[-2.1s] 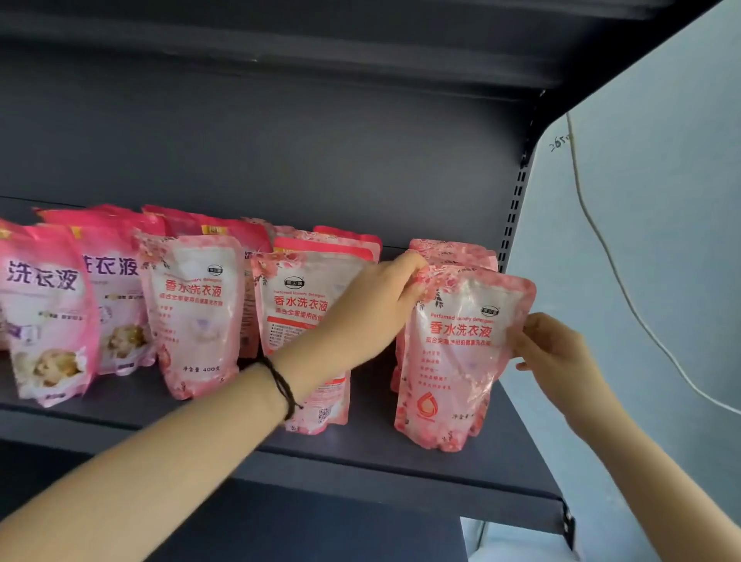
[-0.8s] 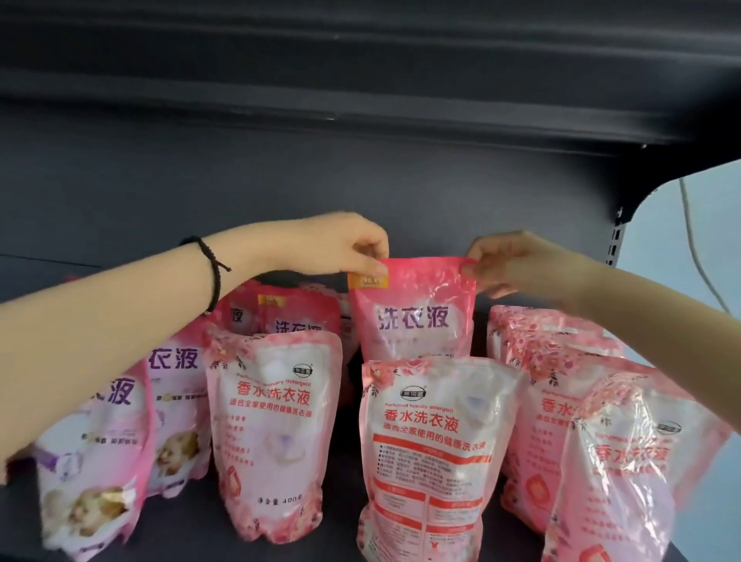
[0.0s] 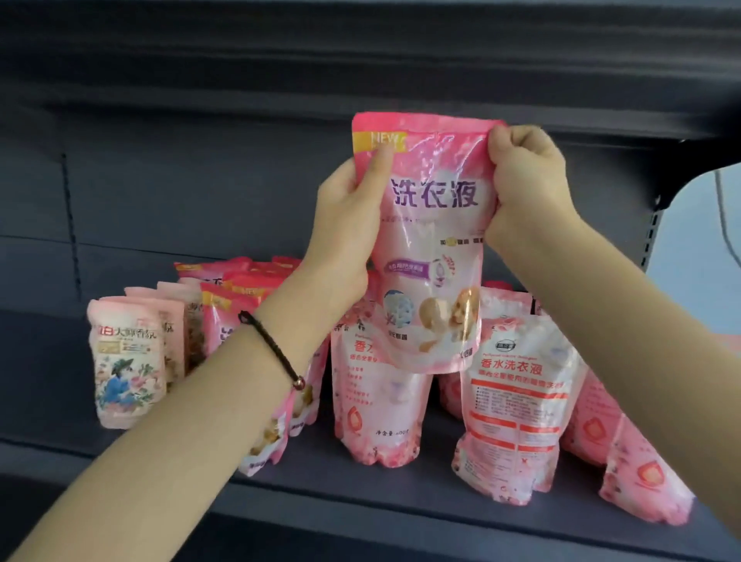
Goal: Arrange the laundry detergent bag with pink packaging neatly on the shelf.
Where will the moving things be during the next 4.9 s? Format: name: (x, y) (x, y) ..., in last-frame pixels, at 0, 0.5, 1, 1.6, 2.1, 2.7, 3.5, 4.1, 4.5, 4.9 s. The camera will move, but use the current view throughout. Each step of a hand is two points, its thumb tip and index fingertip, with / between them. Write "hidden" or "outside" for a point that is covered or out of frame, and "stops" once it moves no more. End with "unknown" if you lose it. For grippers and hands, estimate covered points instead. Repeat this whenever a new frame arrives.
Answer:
hot pink baby-print detergent pouch: (426, 243) (379, 379) (378, 394) (380, 382) stops
light pink floral detergent pouch: (380, 394) (380, 394) (380, 394) (380, 394) (380, 394) (380, 394) (386, 227) (384, 169) (494, 255) (552, 370)
left hand: (391, 148)/(408, 169) (340, 297)/(348, 325) (340, 321)/(349, 311) (355, 398)/(336, 352) (374, 401)/(340, 336) (370, 273)/(375, 269) (360, 151)/(364, 161) (363, 85)/(368, 104) (458, 145)/(459, 171) (520, 261)/(530, 272)
right hand: (495, 133)/(491, 146) (440, 289)/(432, 305) (368, 418)/(420, 359) (374, 408)/(395, 365) (376, 409)/(384, 364) (439, 281)/(432, 271) (423, 157)/(421, 168) (424, 113)/(400, 126) (536, 178)/(503, 197) (593, 294)/(567, 317)

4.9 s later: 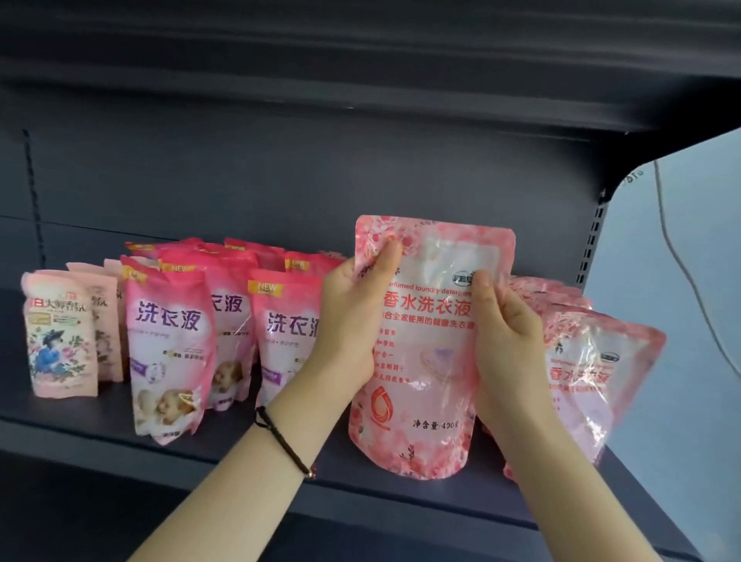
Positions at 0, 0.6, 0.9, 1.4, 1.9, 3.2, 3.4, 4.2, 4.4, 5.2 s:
light pink floral detergent pouch: (426, 345) (419, 393) (424, 377) (421, 380) (421, 384) hidden hidden hidden (427, 377) (427, 377)
hot pink baby-print detergent pouch: (420, 268) (420, 268) (420, 268) (420, 268) (420, 268) (420, 268) (421, 272) (422, 196) (426, 189) (342, 230)
left hand: (402, 240)/(415, 252) (396, 378)/(364, 329) (405, 365)/(377, 321) (412, 411)/(385, 335) (414, 416)/(391, 338) (407, 266)/(403, 264) (401, 264)/(394, 265) (400, 121)/(399, 136) (408, 123)/(410, 145) (301, 134)/(329, 168)
right hand: (475, 275)/(448, 296) (467, 338)/(457, 379) (466, 331)/(456, 366) (417, 412)/(458, 351) (416, 410)/(449, 348) (443, 272)/(450, 273) (445, 267)/(450, 272) (443, 154)/(431, 168) (450, 138)/(441, 153) (386, 158)/(370, 179)

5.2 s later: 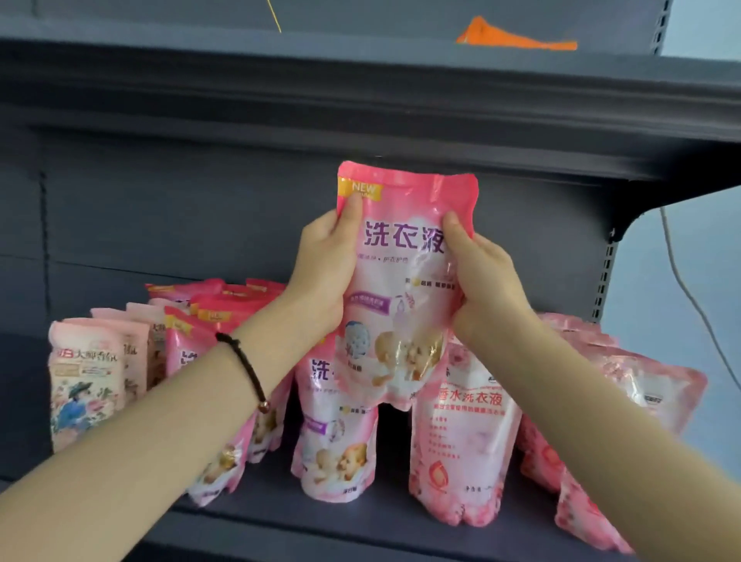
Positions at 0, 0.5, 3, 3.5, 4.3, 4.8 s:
hot pink baby-print detergent pouch: (402, 284) (305, 397) (140, 398) stops
small peach detergent pouch: hidden hidden (347, 330) (353, 334) (330, 258) (272, 204)
left hand: (360, 193)/(382, 222) (296, 307)/(312, 343) (345, 321)/(344, 320) (343, 328)/(340, 330) (319, 203)/(325, 211) (242, 153)/(259, 155)
right hand: (439, 214)/(423, 233) (378, 329)/(362, 363) (375, 320)/(374, 321) (373, 331)/(370, 331) (351, 229)/(343, 232) (293, 158)/(284, 162)

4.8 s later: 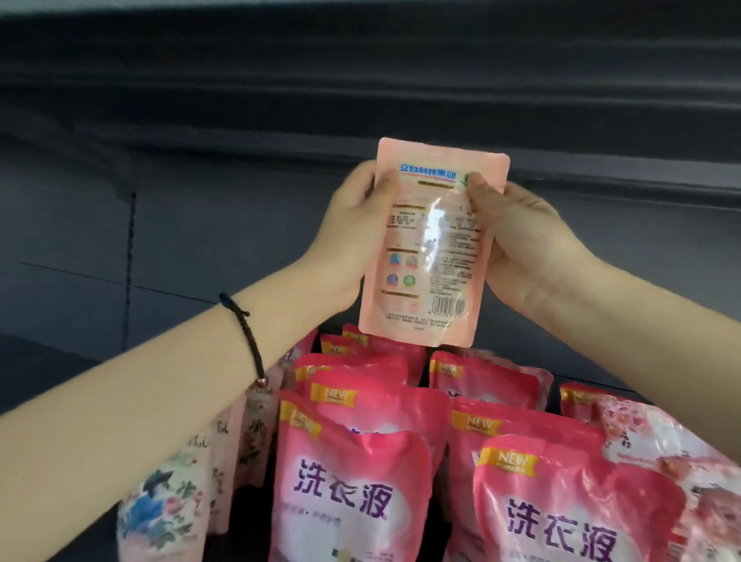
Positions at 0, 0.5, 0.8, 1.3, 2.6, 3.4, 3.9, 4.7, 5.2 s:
small peach detergent pouch: (432, 243) (315, 318) (267, 443) (258, 489) (271, 487) (275, 483) (274, 464) (268, 472) (268, 472)
left hand: (395, 172)/(414, 175) (114, 225)/(152, 221) (72, 372)/(105, 362) (96, 452)/(115, 438) (109, 552)/(97, 508) (104, 478)/(132, 465) (124, 516)/(122, 481) (88, 353)/(116, 350) (234, 326)/(247, 316)
right hand: (466, 179)/(449, 184) (222, 237)/(206, 249) (166, 387)/(143, 387) (169, 444)/(162, 441) (75, 522)/(144, 494) (149, 507)/(168, 487) (164, 531)/(188, 508) (148, 380)/(158, 393) (291, 326)/(294, 311)

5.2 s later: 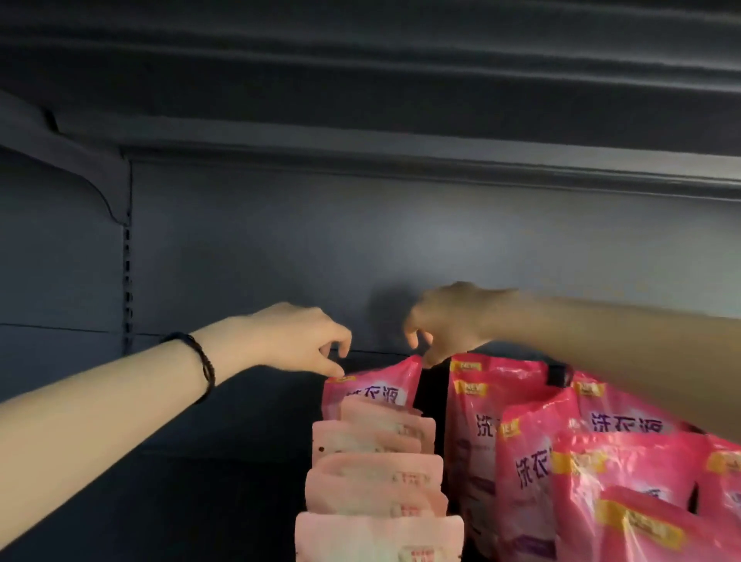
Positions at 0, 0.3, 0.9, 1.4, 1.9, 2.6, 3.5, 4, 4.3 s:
hot pink baby-print detergent pouch: (373, 388) (369, 386) (360, 296) (352, 258) (416, 269) (670, 297) outside (588, 535) (581, 522)
left hand: (347, 374)/(347, 357) (344, 355)/(323, 357) (338, 223)/(343, 230) (303, 154)/(299, 174) (366, 129)/(366, 141) outside outside outside outside
right hand: (420, 364)/(406, 344) (408, 352)/(406, 354) (395, 225)/(400, 223) (376, 199)/(373, 209) (475, 191)/(467, 208) outside outside outside outside

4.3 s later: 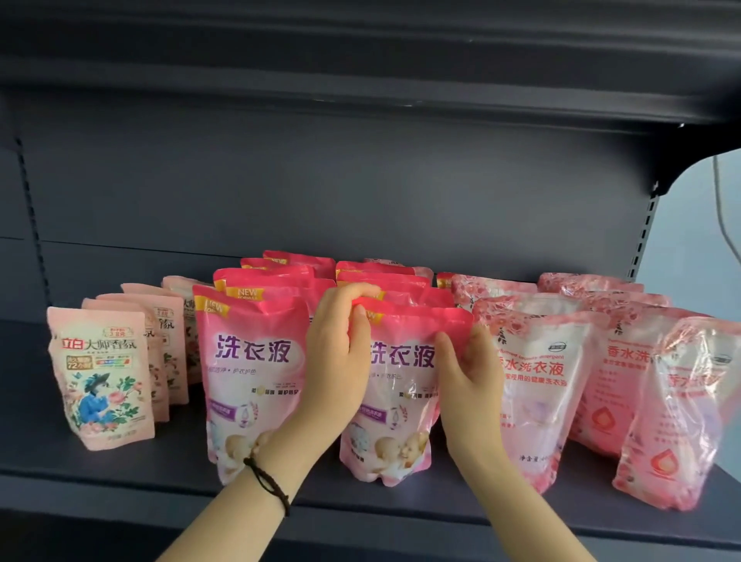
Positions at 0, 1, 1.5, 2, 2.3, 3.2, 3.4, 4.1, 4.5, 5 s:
hot pink baby-print detergent pouch: (396, 392) (367, 386) stops
light pink floral detergent pouch: (405, 268) (405, 268) (405, 268) (404, 275) (402, 244) (420, 188) (468, 184) (569, 376) (558, 421) (557, 402)
left hand: (358, 306)/(378, 288) (408, 277)/(405, 272) (378, 241)/(386, 235) (377, 258)/(375, 259) (382, 209)/(379, 215) (371, 86)/(376, 98) (397, 57)/(411, 78) (530, 332)/(505, 296) (527, 373)/(482, 330) (540, 374)/(477, 326)
right hand: (440, 334)/(441, 344) (444, 267)/(444, 273) (424, 253)/(420, 245) (422, 265)/(421, 269) (433, 211)/(433, 219) (451, 134)/(439, 142) (503, 111)/(487, 128) (622, 300)/(597, 336) (599, 362)/(587, 392) (594, 355)/(582, 377)

